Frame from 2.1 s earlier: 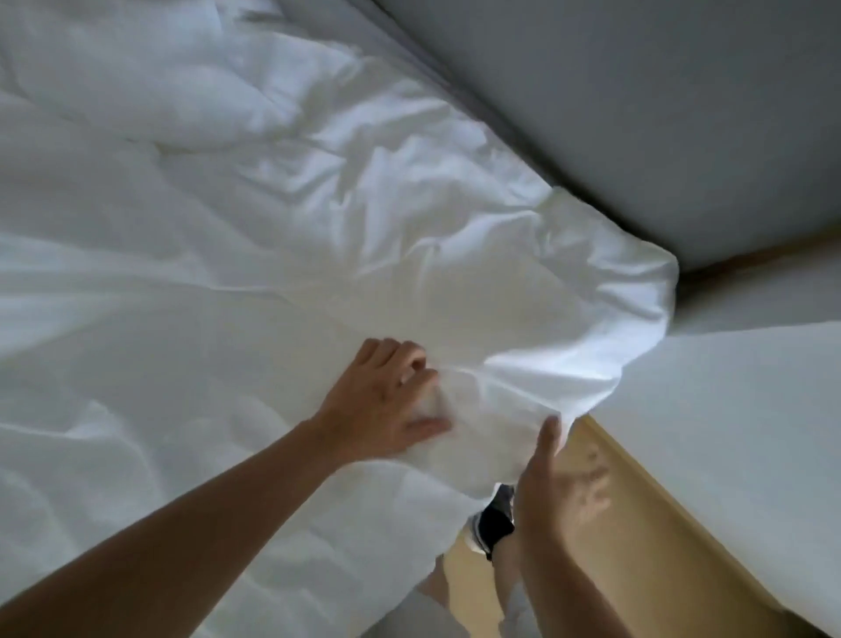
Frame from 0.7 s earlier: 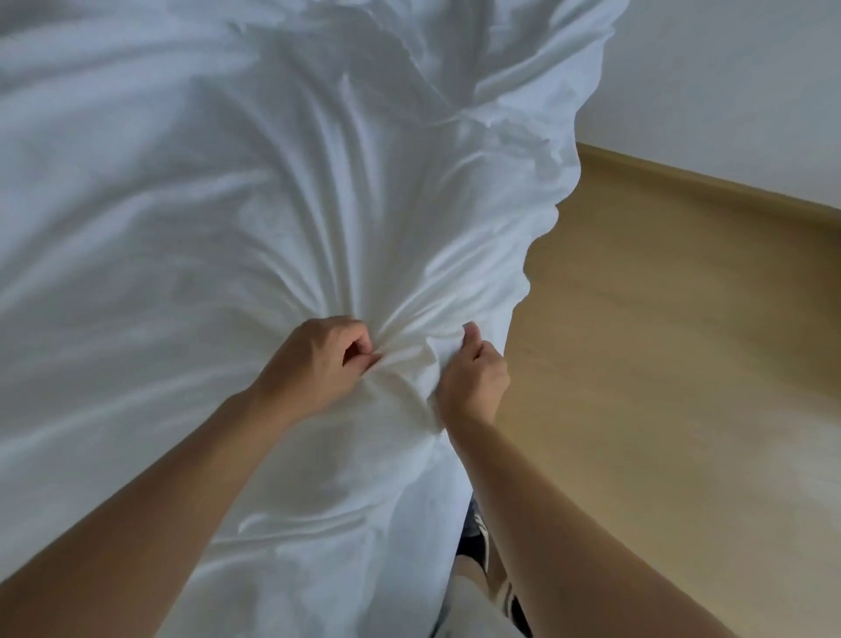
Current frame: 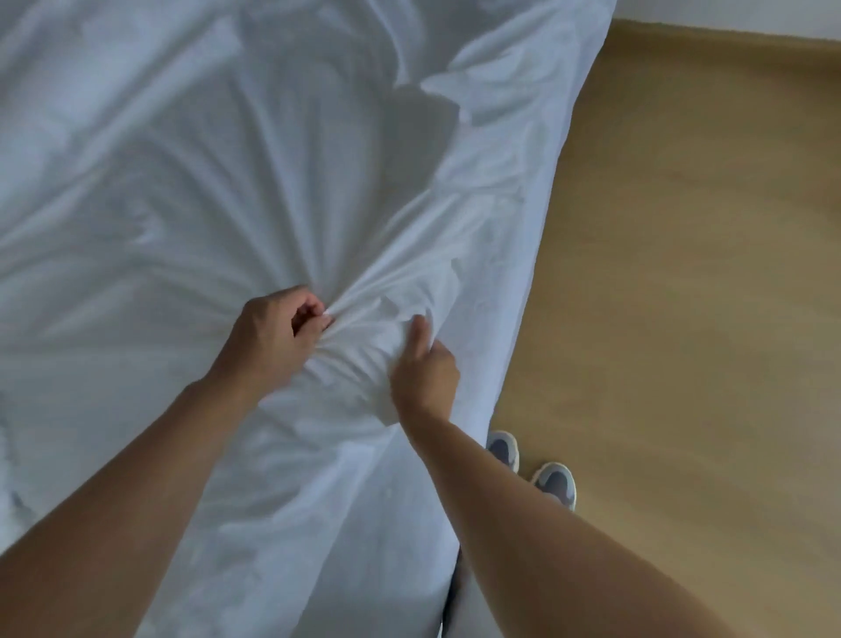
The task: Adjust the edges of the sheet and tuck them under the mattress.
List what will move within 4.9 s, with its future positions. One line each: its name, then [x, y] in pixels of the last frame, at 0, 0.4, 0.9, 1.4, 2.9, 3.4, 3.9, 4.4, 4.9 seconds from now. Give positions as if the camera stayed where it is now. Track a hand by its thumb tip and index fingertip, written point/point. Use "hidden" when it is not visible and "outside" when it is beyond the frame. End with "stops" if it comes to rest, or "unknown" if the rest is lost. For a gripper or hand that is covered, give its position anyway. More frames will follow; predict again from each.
white duvet cover: [263, 224] [194, 359] [157, 455] [103, 614] outside [98, 579] outside outside outside
white quilted duvet insert: hidden [10, 495] [10, 495] [10, 495] [10, 495] outside outside stops
left hand: [330, 319]/[317, 319] [276, 461]/[259, 463] outside/[209, 609] outside outside outside outside outside outside
right hand: [423, 318]/[412, 336] [328, 437]/[374, 437] [285, 580]/[285, 572] outside outside outside outside outside outside

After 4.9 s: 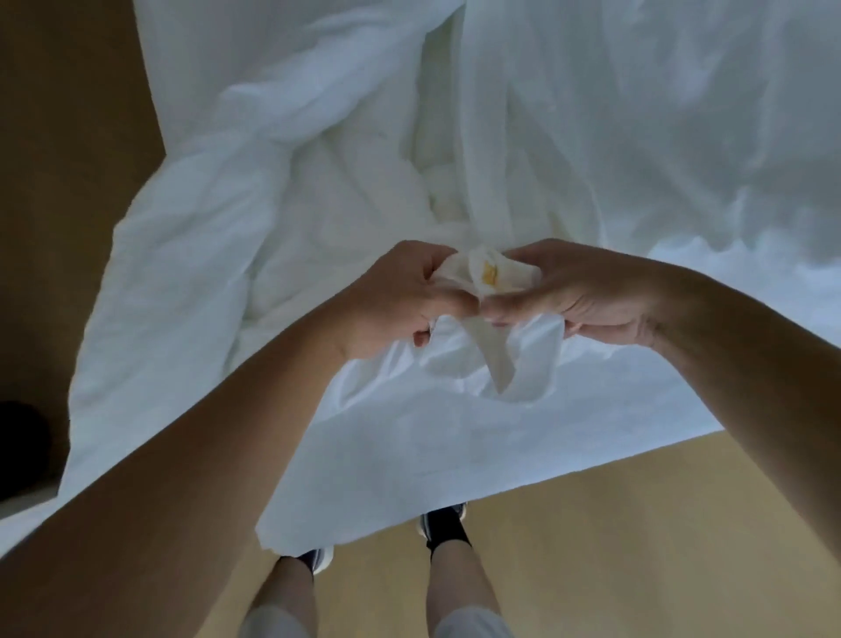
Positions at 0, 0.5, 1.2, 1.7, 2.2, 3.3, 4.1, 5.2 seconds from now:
white duvet cover: [657, 145] [679, 99] [678, 151] [636, 129] outside hidden hidden hidden
white quilted duvet insert: [276, 210] [276, 210] [276, 210] [276, 210] [252, 90] hidden hidden hidden
left hand: [478, 313]/[469, 308] [460, 282]/[441, 303] [418, 270]/[409, 270] [226, 322]/[125, 221] [246, 386]/[273, 372] outside outside [651, 117]/[659, 89]
right hand: [479, 325]/[462, 308] [538, 212]/[562, 240] [459, 306]/[505, 304] [433, 326]/[408, 343] [369, 374]/[384, 385] [618, 94]/outside outside [632, 216]/[638, 240]

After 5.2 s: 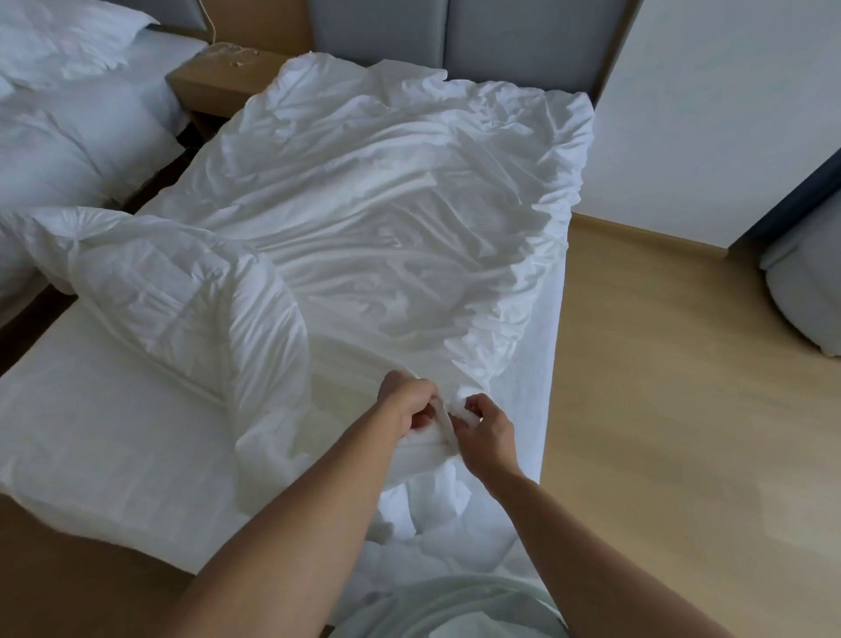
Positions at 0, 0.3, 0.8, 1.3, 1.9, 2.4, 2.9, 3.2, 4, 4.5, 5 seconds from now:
white duvet cover: [401, 210] [401, 219] [395, 237] [353, 301] [410, 320] [415, 333] [428, 303] [401, 252] [338, 207] [321, 202] [310, 213]
white quilted duvet insert: [236, 329] [225, 331] [176, 344] [140, 384] [132, 531] [145, 598] [145, 598] [145, 598] [214, 422] [216, 412] [299, 404]
left hand: [436, 399]/[434, 397] [410, 402]/[423, 384] [330, 451]/[326, 452] [317, 571]/[318, 559] [347, 532]/[364, 502] [471, 513]/[478, 546] [456, 447]/[462, 442] [361, 343]/[372, 347] [239, 265]/[257, 267] [244, 254]/[256, 252] [350, 272]/[355, 273]
right hand: [454, 415]/[460, 419] [458, 399]/[465, 400] [462, 407]/[470, 410] [455, 517]/[462, 520] [517, 508]/[527, 510] [518, 496]/[521, 483] [497, 471]/[506, 450] [476, 447]/[468, 439] [288, 328]/[302, 301] [328, 328]/[324, 321] [365, 408]/[358, 393]

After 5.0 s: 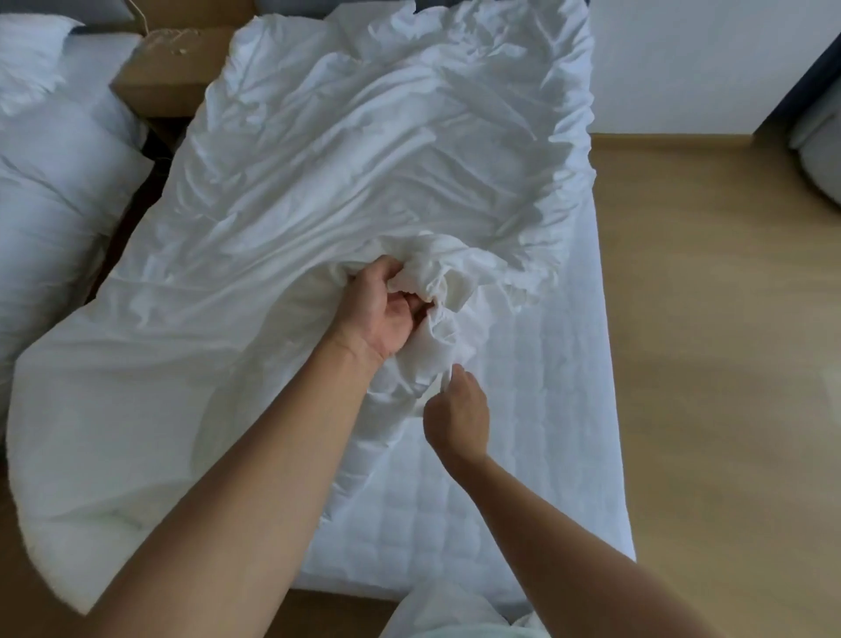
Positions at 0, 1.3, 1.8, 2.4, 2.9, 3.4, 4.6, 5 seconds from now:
white duvet cover: [355, 210] [408, 223] [490, 241] [517, 289] [494, 290] [433, 306] [288, 431] [241, 444]
white quilted duvet insert: [374, 414] [463, 426] [187, 502] stops
left hand: [411, 268]/[424, 269] [509, 322]/[540, 311] [584, 398]/[600, 386] [609, 498]/[618, 463] [553, 511]/[537, 500] [398, 508]/[397, 526] [200, 622]/[222, 599] [109, 552]/[93, 569]
right hand: [454, 409]/[443, 395] [505, 407]/[510, 406] [638, 343]/[596, 407] [690, 437]/[700, 458] [696, 481]/[697, 474] [587, 539]/[584, 518] outside/[405, 610] [145, 608]/[176, 554]

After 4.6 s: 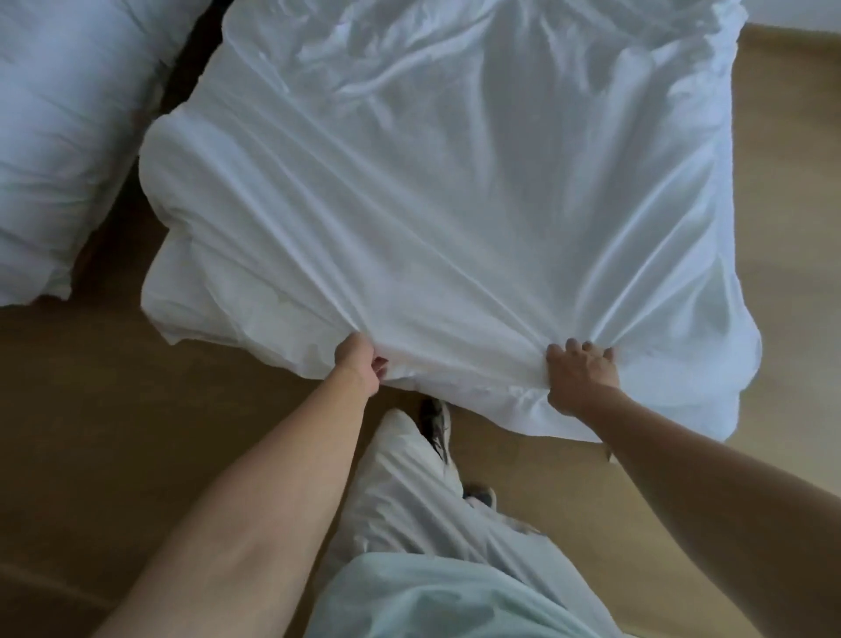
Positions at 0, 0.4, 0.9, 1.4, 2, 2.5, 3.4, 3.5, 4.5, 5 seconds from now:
white duvet cover: [460, 184] [404, 199] [313, 223] [344, 163] [382, 24] [378, 35] [386, 62] [387, 65] outside [401, 24]
white quilted duvet insert: [250, 316] [250, 316] [250, 316] [250, 316] [250, 316] [250, 316] [364, 214] [378, 202] [379, 150] [346, 137]
left hand: [363, 352]/[377, 342] [268, 291]/[241, 316] [203, 221]/[233, 237] [214, 169]/[212, 165] [252, 91]/[266, 135] [275, 97]/[288, 122] unknown
right hand: [559, 387]/[558, 359] [303, 344]/[324, 308] [232, 313]/[242, 315] [303, 292]/[305, 276] [436, 35]/[436, 29] [345, 209]/[338, 215] unknown

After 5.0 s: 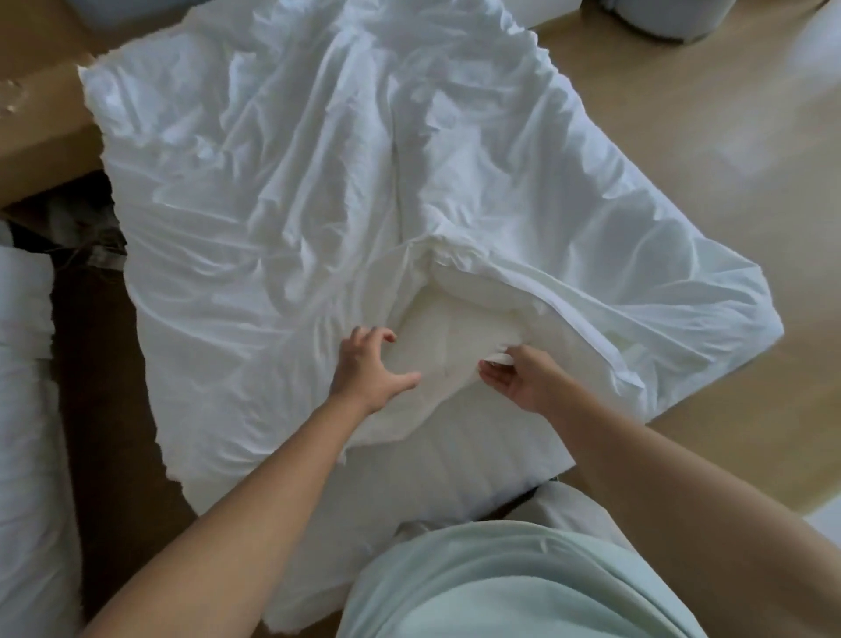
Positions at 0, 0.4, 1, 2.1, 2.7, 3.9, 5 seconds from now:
white duvet cover: [394, 217] [436, 201] [494, 182] [427, 167] [411, 167] [368, 78] [339, 41]
left hand: [418, 377]/[389, 345] [488, 317]/[490, 319] [499, 282]/[499, 282] [466, 296]/[423, 273] [426, 284]/[424, 271] [395, 167]/[347, 179] [240, 12]/[232, 3]
right hand: [498, 355]/[496, 350] [531, 328]/[536, 327] [572, 277]/[554, 267] [513, 269]/[524, 269] [477, 280]/[484, 251] [430, 132]/[436, 133] outside

